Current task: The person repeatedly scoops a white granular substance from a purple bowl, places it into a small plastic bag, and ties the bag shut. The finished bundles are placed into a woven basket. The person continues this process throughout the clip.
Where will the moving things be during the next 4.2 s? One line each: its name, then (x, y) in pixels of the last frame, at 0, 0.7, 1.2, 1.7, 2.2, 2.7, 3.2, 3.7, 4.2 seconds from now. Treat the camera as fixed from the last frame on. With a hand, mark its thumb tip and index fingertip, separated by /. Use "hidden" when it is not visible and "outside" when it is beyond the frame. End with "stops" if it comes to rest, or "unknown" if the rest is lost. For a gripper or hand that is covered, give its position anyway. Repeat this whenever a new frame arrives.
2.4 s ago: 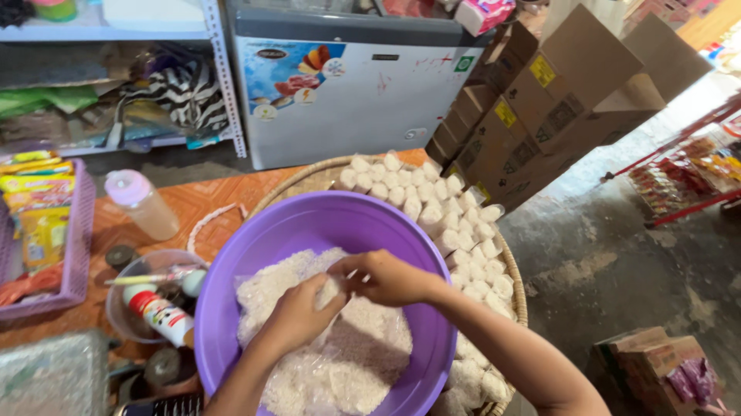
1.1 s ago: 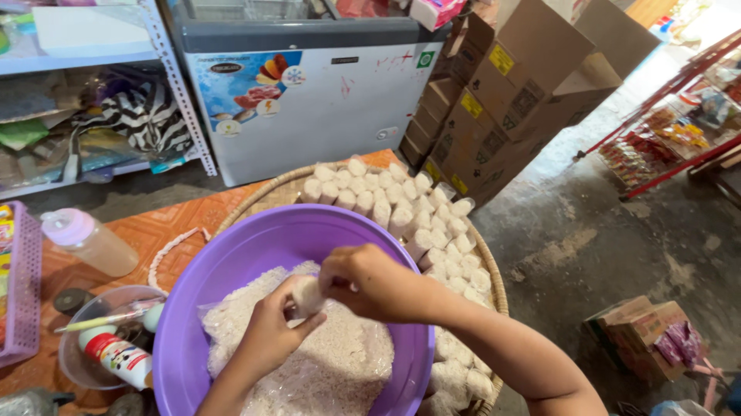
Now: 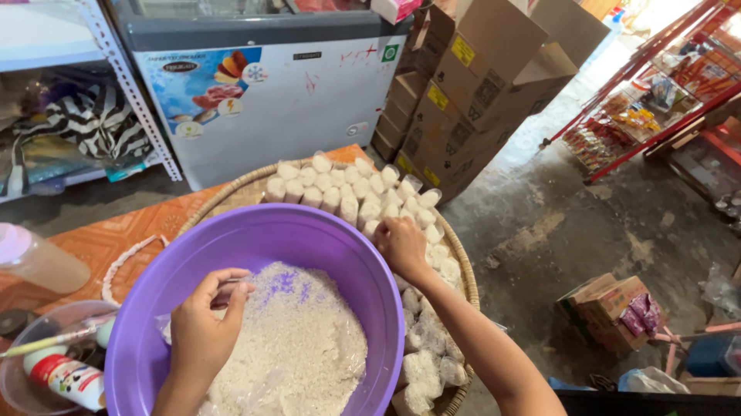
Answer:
small clear plastic bag of white grains: hidden hidden (313, 324) (258, 290) (266, 295) (240, 294) (229, 294) (252, 289) (253, 293)
left hand: (242, 286)/(243, 275) (224, 279)/(225, 268) (251, 294)/(252, 281) (265, 305)/(251, 294) (248, 303)/(257, 295) (220, 293)/(227, 276) (214, 286)/(220, 274) (236, 291)/(243, 277) (238, 295)/(243, 283)
right hand: (380, 232)/(382, 234) (373, 231)/(373, 230) (316, 308)/(321, 306) (263, 294)/(269, 302) (273, 290)/(280, 295) (273, 352)/(268, 321) (259, 274)/(254, 285) (270, 208)/(259, 214) (254, 223)/(241, 240)

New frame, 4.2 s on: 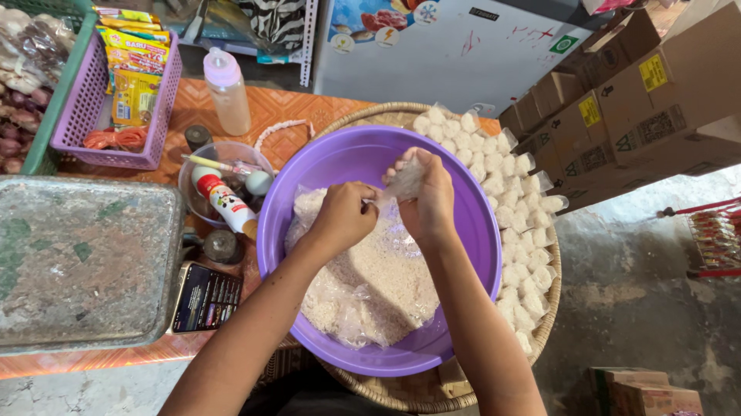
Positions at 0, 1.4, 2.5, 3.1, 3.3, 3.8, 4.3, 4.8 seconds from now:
small clear plastic bag of white grains: (382, 210) (361, 199) (371, 209) (377, 206) (378, 212) (382, 213) (370, 182) (367, 182)
left hand: (371, 205)/(377, 198) (358, 191)/(363, 182) (374, 215)/(373, 199) (371, 205)/(374, 194) (374, 201)/(378, 190) (400, 236)/(403, 190) (393, 199)/(381, 177) (393, 197)/(382, 178)
right hand: (421, 151)/(406, 159) (358, 231)/(369, 253) (419, 155)/(410, 161) (392, 184)/(375, 181) (404, 209)/(382, 202) (404, 221)/(397, 209) (386, 255)/(383, 233) (360, 247)/(368, 253)

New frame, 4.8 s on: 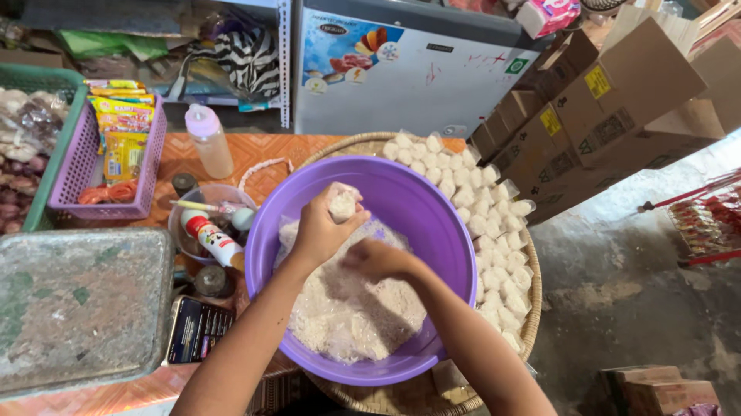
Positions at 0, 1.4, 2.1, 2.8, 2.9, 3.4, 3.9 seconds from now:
small clear plastic bag of white grains: (342, 203) (375, 243) (366, 233) (366, 228) (366, 230) (372, 224) (381, 223)
left hand: (367, 214)/(354, 198) (387, 270)/(382, 254) (377, 248)/(369, 228) (380, 251)/(370, 226) (382, 255)/(368, 237) (386, 249)/(374, 229) (393, 247)/(389, 226)
right hand: (347, 267)/(355, 272) (412, 189)/(399, 201) (376, 225)/(376, 213) (387, 226)/(378, 216) (383, 230)/(380, 221) (390, 221)/(389, 219) (401, 219)/(401, 217)

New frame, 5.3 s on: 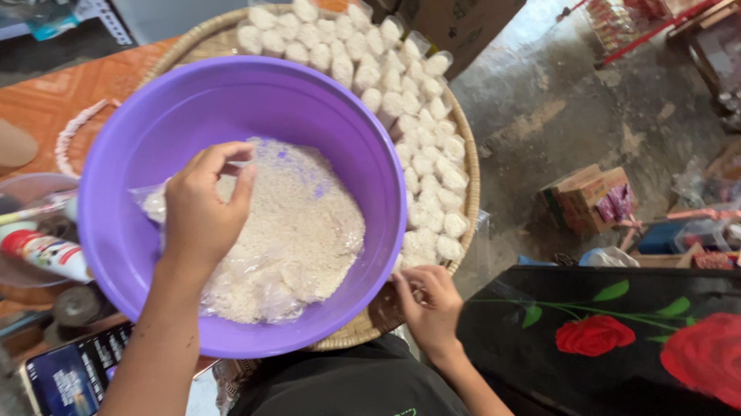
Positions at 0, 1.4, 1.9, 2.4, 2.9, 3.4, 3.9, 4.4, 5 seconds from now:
small clear plastic bag of white grains: hidden (235, 173) (229, 176) (175, 162) (199, 175) (236, 176) (235, 179) (218, 183) (217, 177)
left hand: (253, 169)/(248, 147) (236, 168)/(225, 158) (231, 175)/(226, 166) (162, 160)/(160, 138) (190, 171)/(196, 156) (226, 186)/(231, 177) (225, 184)/(229, 173) (207, 175)/(214, 161) (201, 178)/(203, 162)
right hand: (401, 276)/(406, 273) (249, 170)/(246, 168) (231, 179)/(234, 165) (209, 242)/(189, 222) (245, 186)/(263, 209) (231, 78)/(213, 94) (231, 94)/(220, 119) (232, 175)/(206, 170) (232, 179)/(223, 165)

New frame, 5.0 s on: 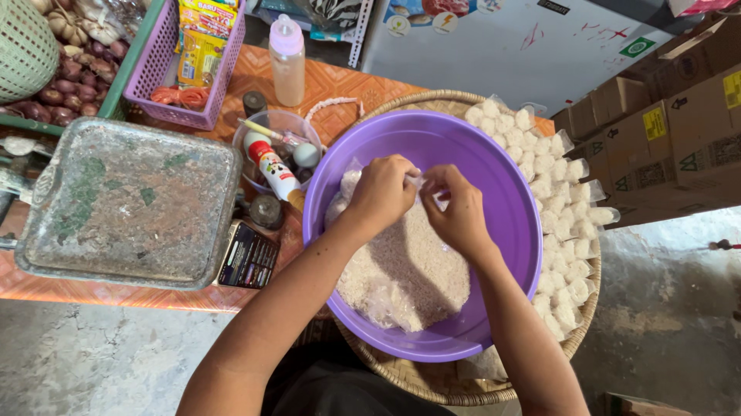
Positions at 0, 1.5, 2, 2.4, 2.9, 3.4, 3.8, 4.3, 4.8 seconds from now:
small clear plastic bag of white grains: (417, 187) (425, 201) (426, 198) (424, 198) (422, 193) (425, 196) (433, 196) (430, 208) (426, 196)
left hand: (408, 182)/(416, 173) (422, 189)/(431, 181) (427, 200)/(433, 192) (422, 195)/(426, 187) (416, 180)/(426, 174) (416, 185)/(431, 182) (438, 217)/(449, 192) (427, 230)/(434, 207) (433, 219)/(430, 196)
right hand: (424, 194)/(426, 182) (480, 160)/(465, 165) (480, 157)/(466, 161) (454, 170)/(443, 166) (432, 209)/(434, 202) (431, 202)/(429, 193) (450, 203)/(454, 195) (448, 206)/(439, 193) (458, 204)/(442, 188)

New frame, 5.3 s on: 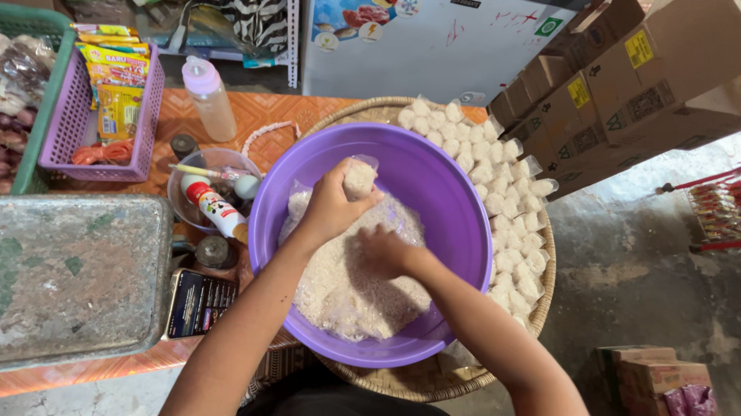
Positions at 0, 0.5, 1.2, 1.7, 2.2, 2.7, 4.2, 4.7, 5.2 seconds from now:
small clear plastic bag of white grains: (359, 179) (365, 190) (371, 196) (370, 196) (378, 193) (381, 195) (400, 121) (398, 126) (399, 133)
left hand: (379, 195)/(367, 167) (380, 206)/(375, 184) (382, 212)/(377, 187) (381, 216)/(379, 192) (394, 220)/(386, 205) (395, 222)/(385, 207) (377, 214)/(375, 204) stops
right hand: (365, 261)/(354, 239) (397, 216)/(392, 219) (399, 168)/(391, 163) (392, 179)/(380, 172) (405, 188)/(399, 180) (409, 195)/(408, 191) (423, 114)/(422, 112) (415, 114)/(415, 113) (416, 120)/(414, 119)

